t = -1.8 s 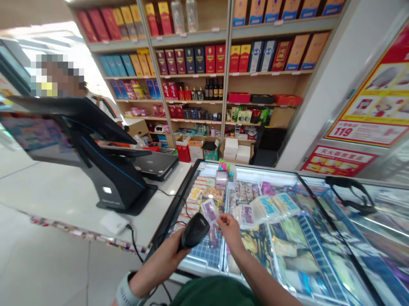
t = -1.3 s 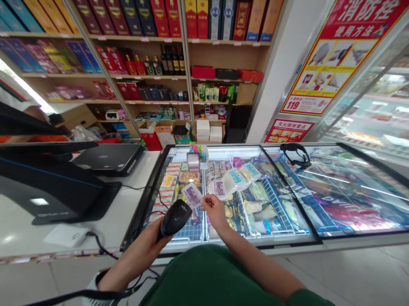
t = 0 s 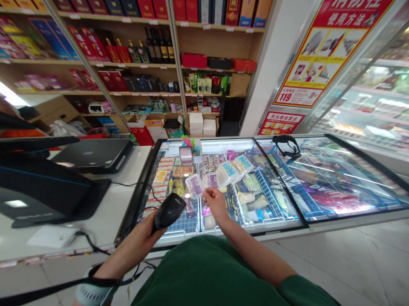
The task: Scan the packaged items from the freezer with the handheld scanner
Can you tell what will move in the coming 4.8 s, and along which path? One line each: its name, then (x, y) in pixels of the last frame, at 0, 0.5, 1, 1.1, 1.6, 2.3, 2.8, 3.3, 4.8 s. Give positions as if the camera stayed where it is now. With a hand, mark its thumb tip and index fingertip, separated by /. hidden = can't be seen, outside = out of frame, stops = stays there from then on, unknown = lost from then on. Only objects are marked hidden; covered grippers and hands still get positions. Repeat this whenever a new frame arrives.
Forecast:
black handheld barcode scanner: (169, 212) (169, 212) (160, 211) (156, 214) (131, 223) (126, 222) (125, 222) (139, 217) (164, 212)
clear packet with purple label: (195, 185) (210, 182) stops
clear packet with yellow label: (161, 177) (161, 177) (161, 177) (161, 177) (161, 177) (161, 177) (159, 177) (152, 183) (186, 187)
left hand: (166, 225)/(170, 211) (165, 225)/(169, 212) (157, 224)/(161, 213) (152, 228)/(156, 214) (129, 239)/(135, 221) (123, 240)/(130, 223) (121, 243)/(128, 226) (135, 231)/(139, 217) (162, 228)/(167, 210)
right hand: (203, 191)/(204, 192) (216, 184)/(218, 189) (192, 202)/(193, 207) (182, 199)/(183, 202) (156, 185)/(156, 176) (156, 185)/(158, 184) (156, 184)/(163, 177) (154, 190)/(156, 177) (193, 197)/(195, 185)

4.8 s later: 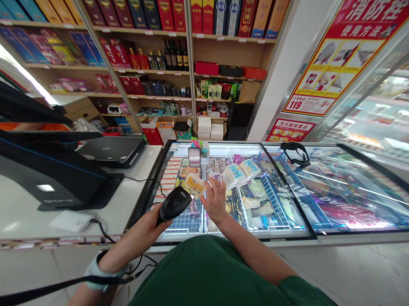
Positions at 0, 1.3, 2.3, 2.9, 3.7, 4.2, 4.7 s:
black handheld barcode scanner: (174, 204) (176, 203) hidden (327, 211) (290, 195) (263, 191) (256, 188)
clear packet with yellow label: (194, 184) (217, 180) stops
left hand: (172, 218)/(177, 203) (174, 215)/(177, 206) (207, 258)/(208, 213) (173, 250)/(176, 246) (220, 187)/(214, 195) (222, 184)/(215, 191) (217, 185)/(214, 189)
right hand: (201, 194)/(203, 182) (216, 188)/(227, 182) unknown

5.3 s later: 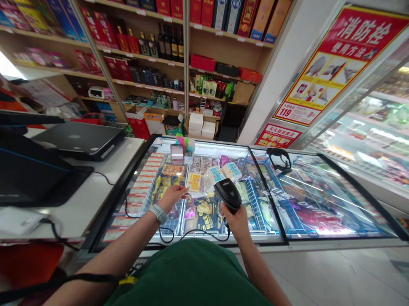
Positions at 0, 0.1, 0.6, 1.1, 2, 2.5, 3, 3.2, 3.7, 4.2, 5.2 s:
black handheld barcode scanner: (228, 196) (228, 196) (214, 196) (198, 201) (196, 200) (219, 199) (224, 204) (238, 210) (250, 216) (205, 212) (196, 211)
clear packet with purple label: hidden hidden hidden hidden hidden (197, 183) (197, 183) (197, 183) (195, 186) (177, 188) (171, 188)
clear packet with yellow label: (195, 182) (195, 182) (180, 177) (173, 180) (170, 181) (144, 177) stops
left hand: (191, 188)/(188, 193) (190, 188)/(187, 192) (170, 182)/(169, 182) (161, 184)/(160, 185) (160, 186)/(157, 186) (146, 176)/(144, 176) unknown
right hand: (222, 204)/(222, 208) (221, 204)/(222, 208) (213, 210)/(213, 202) (199, 216)/(199, 206) (198, 213)/(198, 203) (212, 208)/(215, 210) (219, 212)/(221, 216) (230, 215)/(231, 220) (242, 221)/(241, 227) (206, 227)/(206, 219) (198, 226)/(198, 217)

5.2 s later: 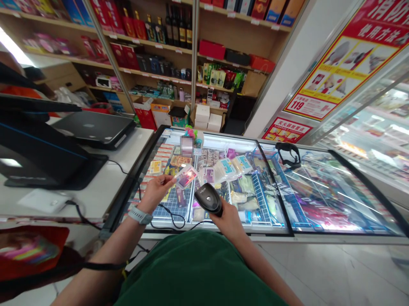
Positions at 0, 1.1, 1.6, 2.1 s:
black handheld barcode scanner: (210, 200) (232, 208) (240, 209) (250, 212)
clear packet with purple label: (186, 177) (155, 164) (158, 165) (158, 165)
left hand: (179, 179)/(176, 181) (154, 165)/(153, 166) (183, 172)/(182, 175) (205, 181)/(203, 187)
right hand: (212, 213)/(211, 206) (227, 215)/(231, 215) (234, 215)/(237, 218) (245, 219)/(246, 221)

